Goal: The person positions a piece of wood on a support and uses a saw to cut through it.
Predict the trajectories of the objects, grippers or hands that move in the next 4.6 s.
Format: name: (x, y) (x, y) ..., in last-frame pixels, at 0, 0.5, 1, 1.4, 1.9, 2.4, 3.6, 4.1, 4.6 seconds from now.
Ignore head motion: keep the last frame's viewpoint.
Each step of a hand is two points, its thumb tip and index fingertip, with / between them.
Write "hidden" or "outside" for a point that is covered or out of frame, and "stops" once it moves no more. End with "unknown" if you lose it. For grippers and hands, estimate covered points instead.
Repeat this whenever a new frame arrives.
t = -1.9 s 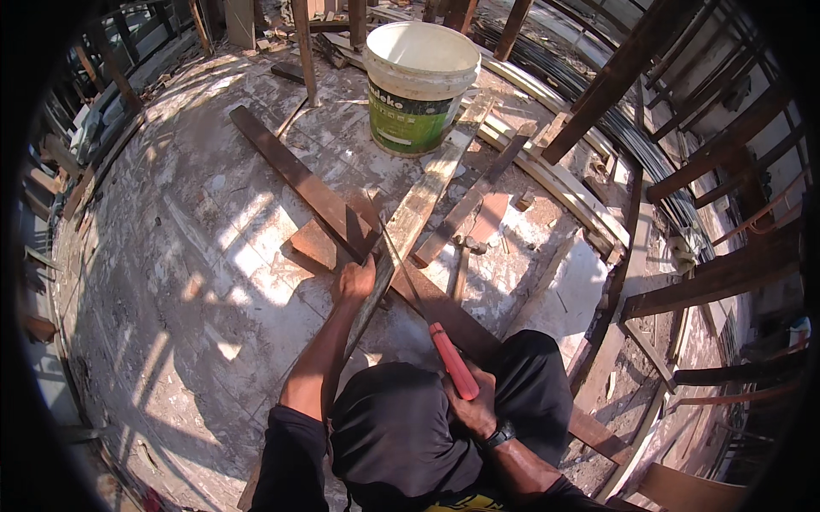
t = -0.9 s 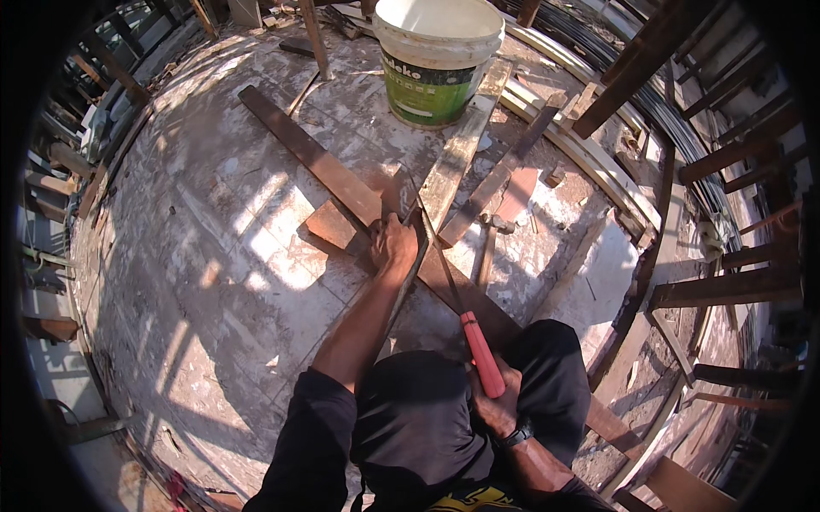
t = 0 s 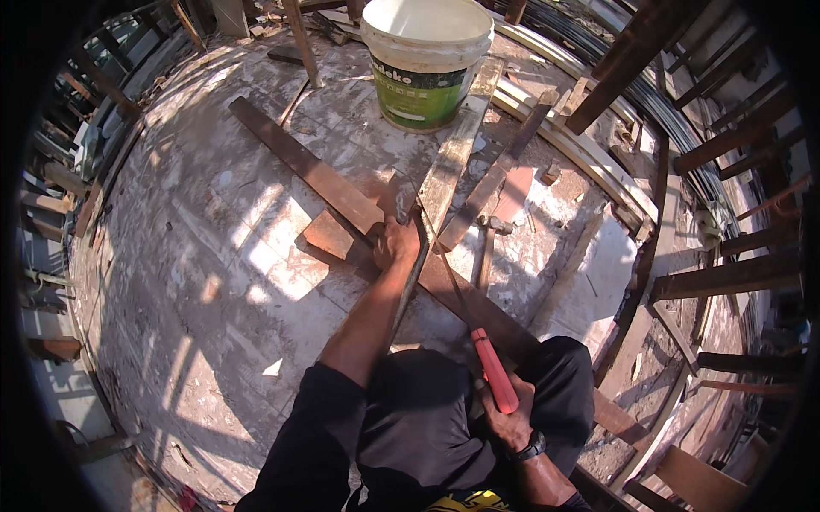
hand saw with red handle: (466, 312) (467, 314) (476, 310) (483, 304) (500, 262) (492, 297) (475, 294) (482, 306) (497, 305)
long weathered pale wooden plank: (428, 218) (428, 217) (430, 220) (431, 214) (429, 265) (426, 234) (432, 198) (439, 202) (448, 207)
left hand: (415, 214)/(394, 222) (410, 210)/(390, 219) (418, 205)/(392, 217) (420, 203)/(398, 221) (426, 202)/(394, 216) (423, 231)/(376, 238) (416, 186)/(404, 212) (424, 194)/(412, 208) (431, 197)/(422, 205)
right hand: (476, 384)/(486, 379) (477, 386)/(486, 380) (484, 382)/(496, 383) (499, 368)/(503, 356) (396, 237)/(406, 217) (511, 366)/(513, 361) (486, 362)/(493, 360) (487, 377)/(498, 377) (510, 372)/(515, 365)

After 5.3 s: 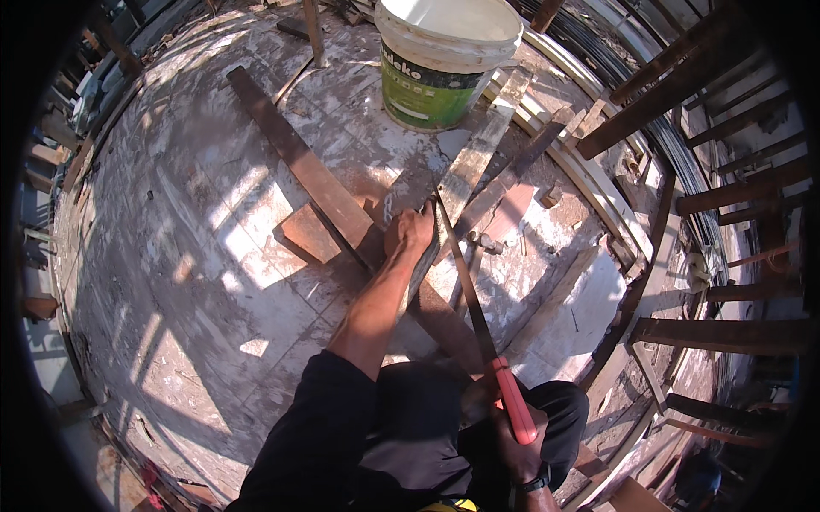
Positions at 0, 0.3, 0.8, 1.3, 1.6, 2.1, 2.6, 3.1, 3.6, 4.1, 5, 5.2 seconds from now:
hand saw with red handle: (484, 338) (491, 333) (502, 332) (492, 309) (493, 314) (458, 256) (467, 272) (488, 345) (491, 308) (459, 242) (461, 279) (482, 298)
left hand: (421, 205)/(412, 203) (419, 210)/(415, 195) (439, 200)/(425, 222) (436, 206)/(424, 206) (429, 199)/(419, 212) (423, 212)/(405, 216) (417, 213)/(410, 216) (419, 195)/(412, 218) (433, 202)/(421, 205) (414, 199)/(417, 211) (411, 206)/(406, 219) (433, 198)/(428, 215)
right hand: (494, 407)/(498, 400) (504, 406)/(508, 401) (523, 405)/(527, 400) (520, 390)/(525, 395) (514, 378)/(517, 384) (475, 323)/(474, 323) (483, 339)/(484, 339) (501, 409)/(501, 393) (498, 374)/(498, 366) (459, 299)/(465, 307) (465, 349)/(470, 343) (485, 367)/(486, 356)

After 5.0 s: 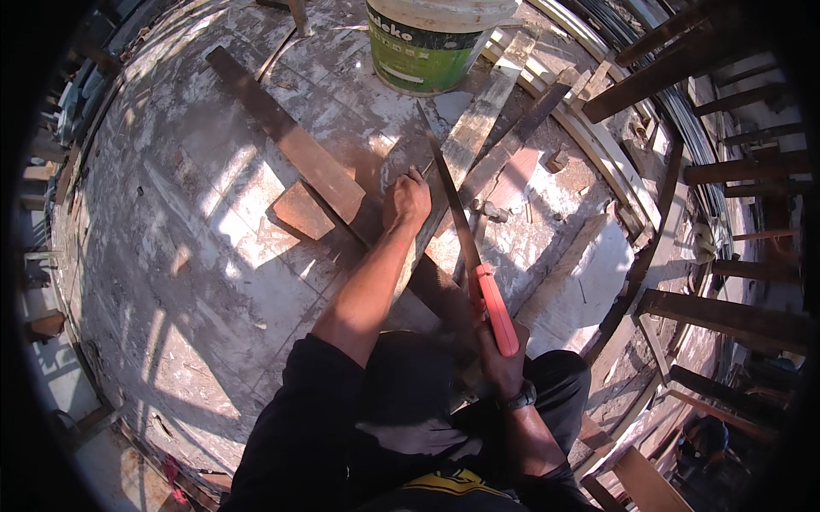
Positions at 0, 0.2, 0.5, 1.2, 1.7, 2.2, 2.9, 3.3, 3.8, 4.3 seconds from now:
hand saw with red handle: (470, 253) (493, 275) (501, 337) (461, 191) (477, 265) (495, 338) (466, 206) (464, 205) (482, 295) (498, 340)
long weathered pale wooden plank: (439, 187) (459, 185) (457, 183) (442, 175) (450, 195) (445, 201) (449, 193) (446, 195) (440, 191) (448, 190)
left hand: (414, 173)/(410, 187) (438, 163)/(433, 182) (434, 165)/(425, 181) (416, 161)/(409, 168) (425, 213)/(417, 207) (427, 207)/(417, 208) (429, 205)/(418, 199) (428, 204)/(416, 201) (424, 205)/(412, 204) (436, 198)/(421, 197)
right hand: (476, 328)/(480, 322) (496, 348)/(497, 337) (502, 399)/(507, 375) (471, 254)/(473, 266) (483, 332)/(485, 336) (500, 406)/(500, 392) (471, 269)/(477, 281) (478, 267)/(479, 274) (492, 366)/(490, 362) (504, 397)/(508, 382)

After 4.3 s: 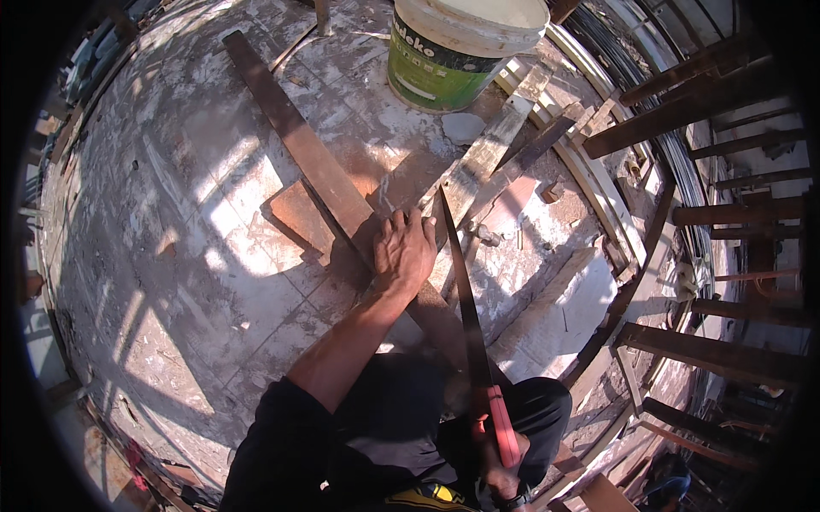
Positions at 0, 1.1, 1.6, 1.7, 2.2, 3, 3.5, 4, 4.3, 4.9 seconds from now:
hand saw with red handle: (478, 358) (456, 267) (479, 360) (471, 311) (456, 203) (455, 228) (460, 205) (456, 280) (461, 201) (478, 340)
left hand: (428, 218)/(414, 215) (418, 226)/(404, 224) (426, 221)/(410, 222) (425, 226)/(411, 225) (418, 222)/(409, 217) (418, 221)/(407, 220) (426, 221)/(413, 218) (412, 221)/(397, 220) (430, 216)/(415, 216) (426, 220)/(412, 219)
right hand: (481, 413)/(485, 399) (460, 338)/(462, 337) (478, 415)/(481, 403) (479, 374)/(476, 369) (463, 294)/(466, 297) (465, 288)/(464, 296) (471, 291)/(477, 291) (462, 348)/(463, 351) (462, 255)/(467, 260) (479, 393)/(481, 379)

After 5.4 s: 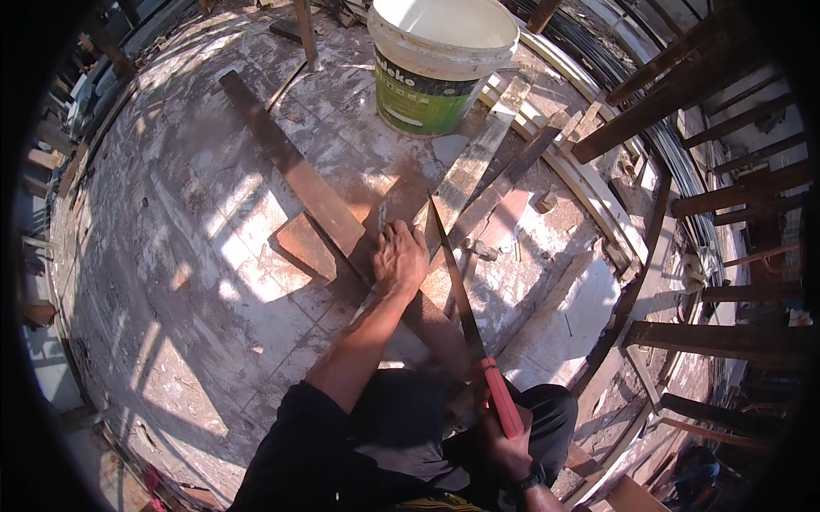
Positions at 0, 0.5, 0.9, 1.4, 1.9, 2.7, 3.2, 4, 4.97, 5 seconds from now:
hand saw with red handle: (473, 338) (460, 251) (456, 278) (454, 214) (447, 253) (450, 230) (454, 312) (442, 281) (474, 360) (465, 329)
long weathered pale wooden plank: (433, 220) (439, 223) (432, 227) (437, 224) (428, 226) (435, 226) (416, 221) (417, 225) (438, 218) (432, 224)
left hand: (419, 230)/(403, 233) (423, 228)/(409, 230) (416, 231)/(401, 234) (421, 223)/(408, 225) (412, 233)/(398, 235) (418, 234)/(405, 235) (399, 225)/(384, 229) (400, 232)/(384, 235) (415, 225)/(398, 228) (418, 226)/(400, 229)
right hand: (480, 406)/(480, 393) (471, 312)/(475, 314) (465, 344)/(467, 342) (459, 280)/(463, 287) (460, 340)/(461, 343) (453, 288)/(458, 297) (462, 385)/(463, 374) (447, 345)/(452, 343) (451, 359)/(454, 350) (450, 363)/(452, 353)

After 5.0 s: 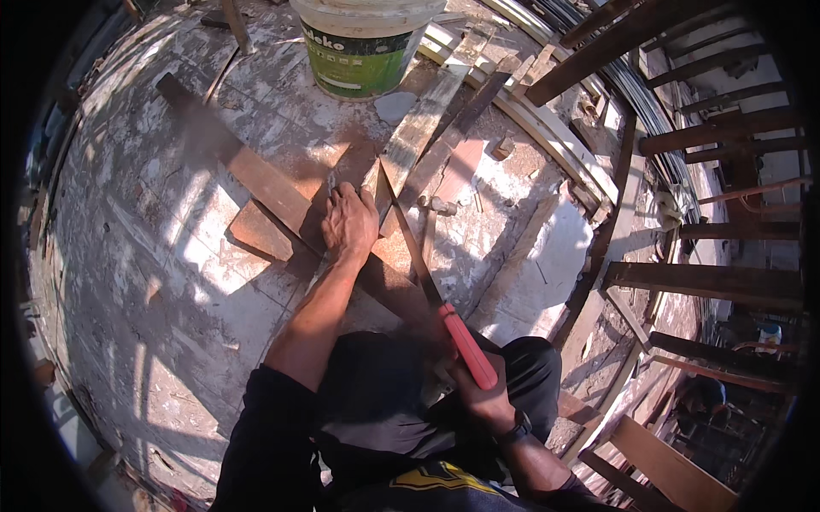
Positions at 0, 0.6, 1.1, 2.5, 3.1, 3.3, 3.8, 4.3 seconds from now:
hand saw with red handle: (430, 291) (387, 195) (406, 273) (438, 342) (392, 209) (443, 343) (439, 307) (392, 225)
long weathered pale wooden plank: (381, 186) (368, 197) (359, 213) (360, 222) (371, 212) (366, 214) (373, 204) (366, 207)
left hand: (365, 190)/(349, 197) (350, 186)/(340, 188) (350, 249)/(326, 230) (354, 252)/(339, 222) (372, 264)/(352, 212) (363, 268)/(345, 219) (376, 262)/(352, 214) (376, 259)/(350, 214)
right hand: (420, 329)/(422, 318) (388, 257)/(396, 263) (418, 348)/(421, 340) (458, 397)/(453, 377) (420, 272)/(428, 268) (466, 423)/(461, 405) (460, 377)/(458, 367) (411, 294)/(419, 295)

